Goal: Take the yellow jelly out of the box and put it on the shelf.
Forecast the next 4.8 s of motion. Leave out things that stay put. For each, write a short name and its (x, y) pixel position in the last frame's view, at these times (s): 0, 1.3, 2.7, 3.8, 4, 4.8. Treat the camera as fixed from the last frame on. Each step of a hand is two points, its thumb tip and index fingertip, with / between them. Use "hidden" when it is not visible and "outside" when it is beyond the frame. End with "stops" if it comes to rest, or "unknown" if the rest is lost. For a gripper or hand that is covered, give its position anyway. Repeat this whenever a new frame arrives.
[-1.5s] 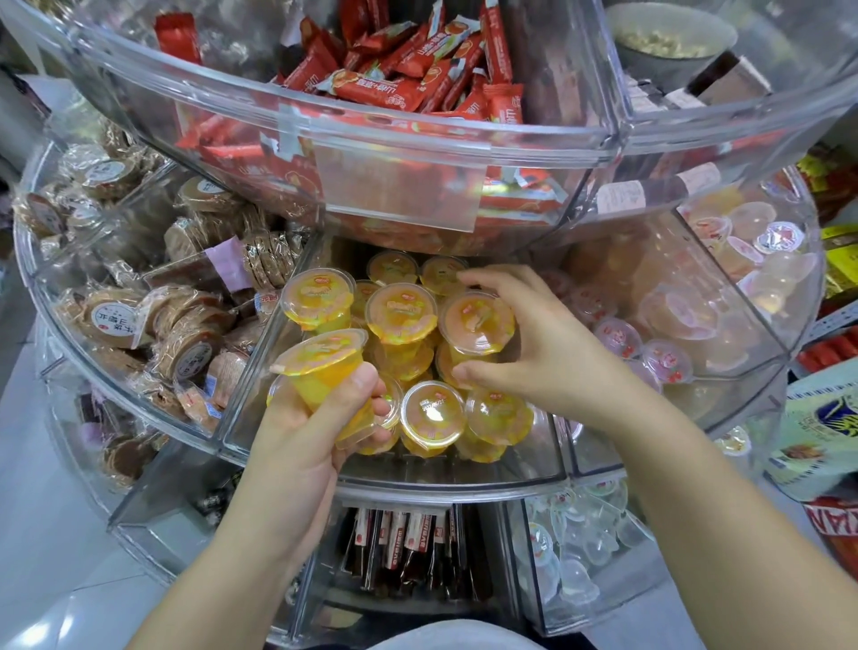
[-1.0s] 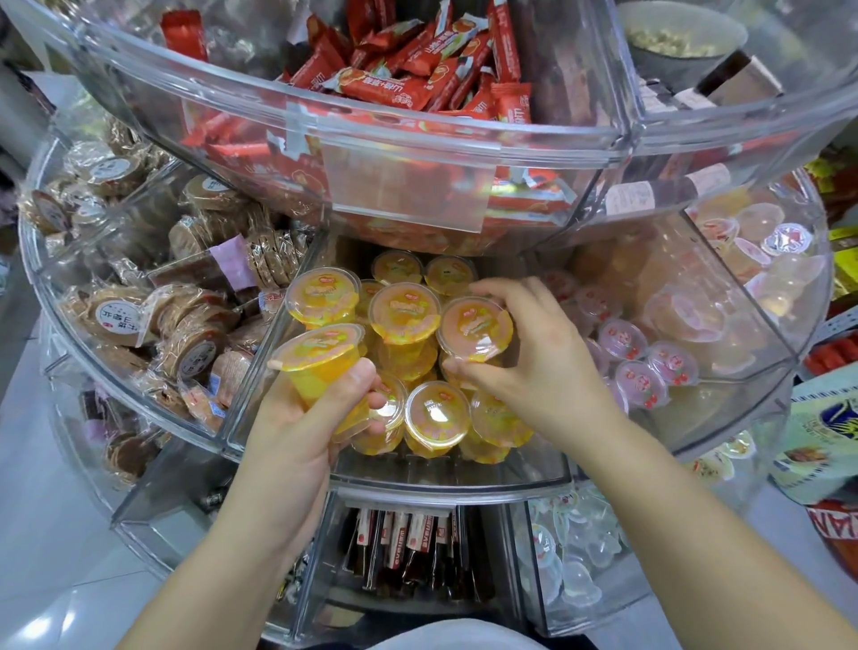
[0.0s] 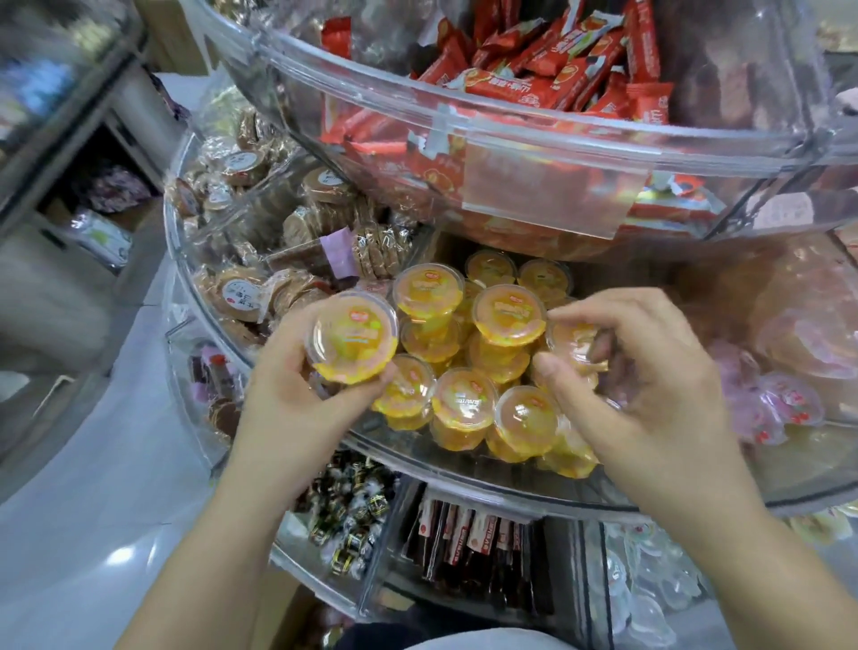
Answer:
yellow jelly cup: (351, 342) (395, 352) hidden hidden hidden hidden
yellow jelly cup: hidden hidden (325, 644) outside outside outside
left hand: (396, 369)/(371, 304) (423, 403)/(380, 307) (339, 649)/outside outside outside outside
right hand: (537, 364)/(542, 322) (466, 423)/(456, 391) (329, 633)/(310, 638) outside/(302, 645) outside outside/(76, 649)

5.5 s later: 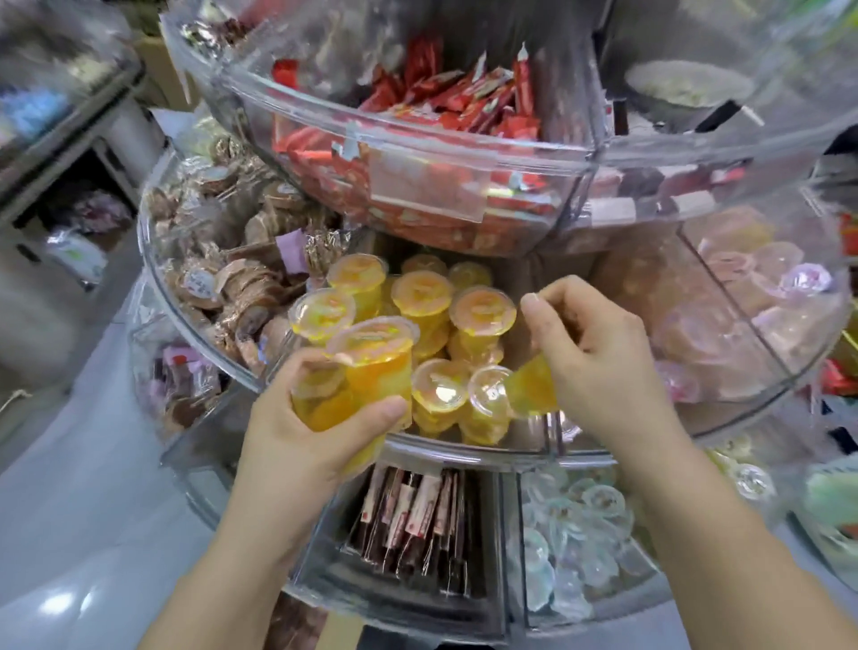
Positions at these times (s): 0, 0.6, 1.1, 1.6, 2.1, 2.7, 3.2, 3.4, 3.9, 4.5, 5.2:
yellow jelly cup: (532, 386) (503, 344) (504, 360) (469, 352) (370, 331) (370, 325) (358, 318) (366, 303) stops
yellow jelly cup: (377, 362) (414, 336) (403, 341) (379, 337) (299, 352) (304, 350) (311, 357) (330, 354) (434, 365) (470, 353) (441, 345)
yellow jelly cup: (328, 406) (371, 378) (359, 379) (335, 376) (254, 389) (259, 380) (263, 385) (281, 382) (373, 392) (395, 431) (369, 383)
left hand: (404, 412)/(364, 364) (436, 379)/(403, 338) (419, 390)/(392, 344) (398, 385)/(375, 330) (318, 403)/(302, 354) (321, 398)/(303, 356) (327, 409)/(308, 361) (345, 410)/(328, 361) (427, 408)/(414, 365) (427, 425)/(425, 386) (359, 403)/(359, 365)
right hand: (526, 297)/(534, 331) (451, 324)/(498, 329) (480, 398)/(487, 354) (434, 394)/(465, 318) (349, 378)/(378, 328) (381, 377)/(390, 312) (370, 374)/(399, 309) (406, 384)/(414, 337) (438, 397)/(454, 334) (450, 390)/(478, 322) (424, 379)/(458, 316)

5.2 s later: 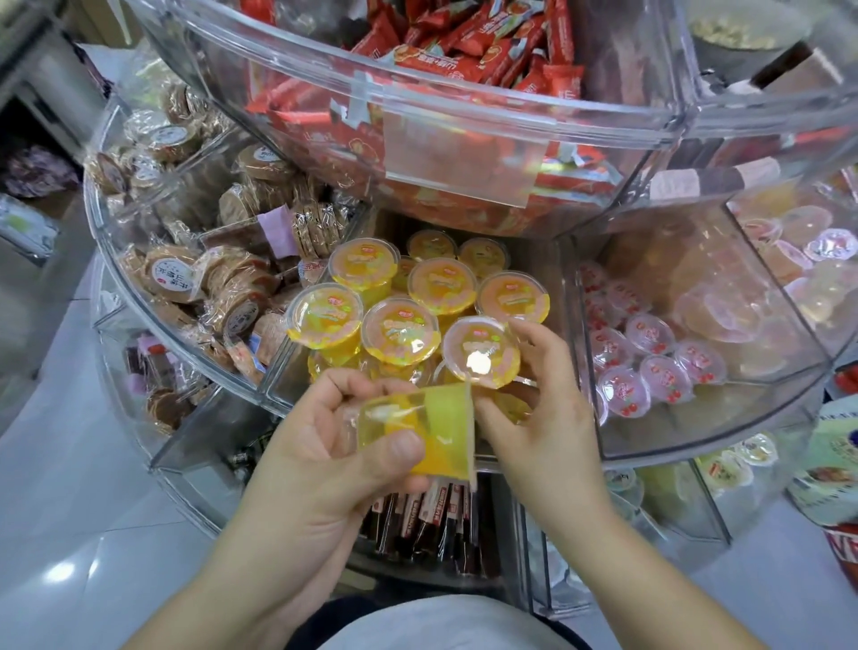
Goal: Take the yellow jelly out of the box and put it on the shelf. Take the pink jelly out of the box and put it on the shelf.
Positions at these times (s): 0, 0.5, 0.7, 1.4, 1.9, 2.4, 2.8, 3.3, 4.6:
yellow jelly cup: (420, 432) (391, 384) (401, 381) (571, 370) (544, 364) (547, 367) (552, 360) (547, 362) hidden
left hand: (426, 481)/(395, 395) (327, 342)/(408, 330) (385, 386)/(423, 338) (511, 400)/(528, 358) (461, 399)/(477, 346) (465, 388)/(473, 343) (465, 383)/(468, 341) (475, 380)/(474, 340) outside
right hand: (456, 390)/(498, 319) (457, 393)/(504, 341) (445, 396)/(503, 331) (550, 407)/(562, 353) (509, 398)/(558, 353) (519, 400)/(565, 350) (524, 386)/(576, 312) (531, 399)/(552, 327) outside

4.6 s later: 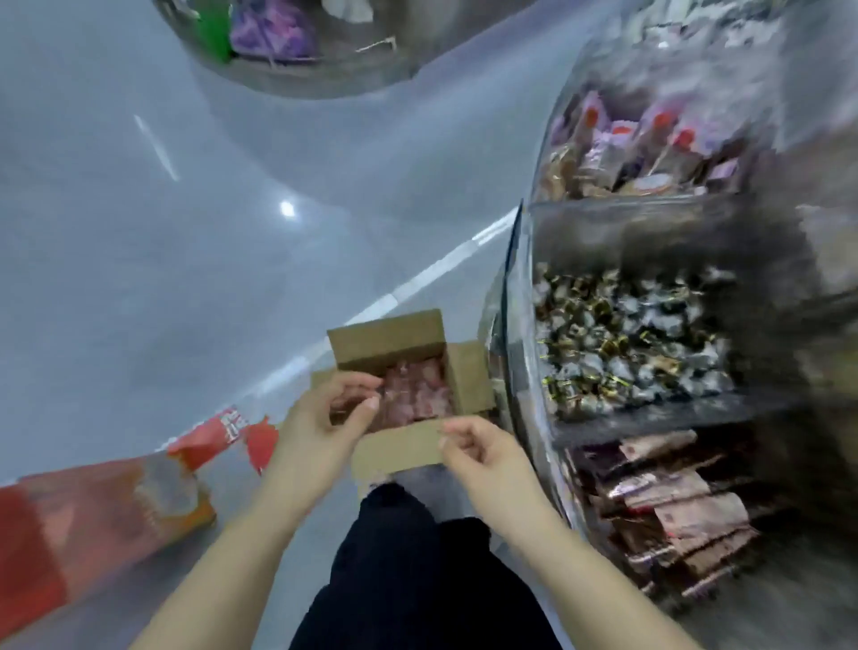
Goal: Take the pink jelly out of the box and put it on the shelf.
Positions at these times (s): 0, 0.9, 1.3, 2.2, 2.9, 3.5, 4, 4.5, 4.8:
pink jelly cup: hidden (395, 394) (392, 391) (367, 386) hidden hidden hidden hidden hidden
pink jelly cup: hidden hidden (398, 412) (374, 414) hidden hidden outside outside outside
pink jelly cup: hidden (417, 396) (405, 389) (393, 377) hidden hidden hidden hidden hidden
left hand: (376, 399)/(388, 390) (417, 405)/(403, 409) (385, 396)/(378, 395) (369, 384)/(374, 387) unknown
right hand: (438, 444)/(430, 433) (415, 410)/(434, 391) (403, 404)/(409, 387) (390, 392)/(411, 367) unknown

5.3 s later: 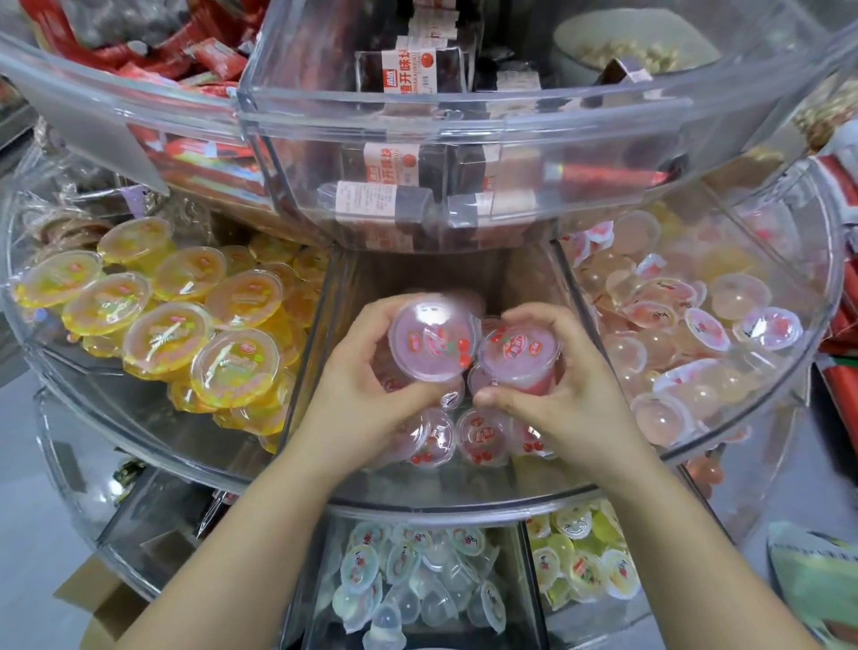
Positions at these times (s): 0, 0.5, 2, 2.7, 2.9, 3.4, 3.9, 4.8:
pink jelly cup: (433, 340) (418, 332) (413, 281) (411, 278) (411, 278) (411, 278) (411, 278) hidden
pink jelly cup: (401, 436) (401, 436) (401, 436) (401, 436) (397, 431) (402, 319) (402, 321) hidden
pink jelly cup: (517, 357) (505, 358) (464, 280) (462, 278) (462, 278) (462, 278) (462, 278) hidden
left hand: (459, 376)/(447, 302) (458, 368)/(427, 312) (414, 310)/(424, 289) (400, 386)/(404, 329) (397, 443)/(394, 367) (415, 378)/(387, 307) (412, 371)/(401, 312) outside
right hand: (469, 398)/(499, 316) (462, 402)/(502, 328) (456, 304)/(461, 284) (442, 415)/(425, 346) (397, 472)/(380, 393) (388, 338)/(400, 304) (387, 340)/(401, 313) outside

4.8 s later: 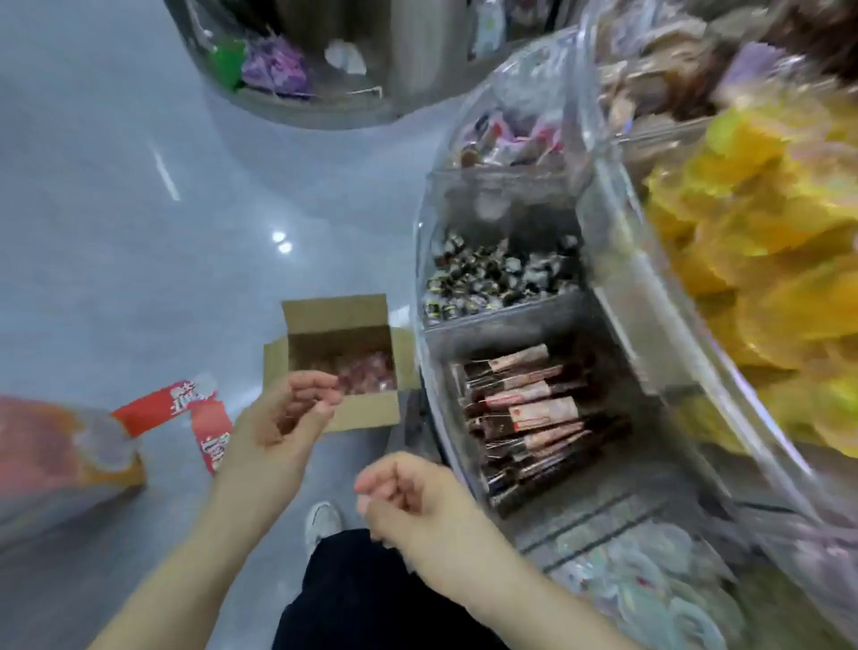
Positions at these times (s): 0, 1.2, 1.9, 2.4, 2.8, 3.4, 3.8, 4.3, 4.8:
open cardboard box: (342, 365) (341, 389) (348, 501) (348, 501) (348, 501) (348, 501) (348, 501) (348, 501) hidden
pink jelly cup: hidden hidden hidden hidden hidden (336, 504) (265, 517) outside outside
pink jelly cup: hidden (329, 417) (329, 417) (346, 512) (347, 509) (336, 542) (269, 574) outside outside
pink jelly cup: hidden hidden hidden hidden hidden (367, 488) (314, 524) hidden outside
pink jelly cup: hidden (352, 411) (352, 411) (364, 504) (380, 507) (362, 508) (326, 563) outside outside
left hand: (329, 401)/(345, 384) (326, 431)/(329, 430) (339, 524)/(338, 516) (354, 520)/(335, 516) (336, 487)/(328, 485) (332, 510)/(328, 521) (257, 534)/(268, 516) outside outside
right hand: (355, 506)/(355, 498) (353, 427)/(348, 422) (362, 514)/(365, 505) (375, 506)/(376, 490) (369, 478)/(383, 456) (360, 486)/(362, 475) (318, 521)/(314, 494) unknown

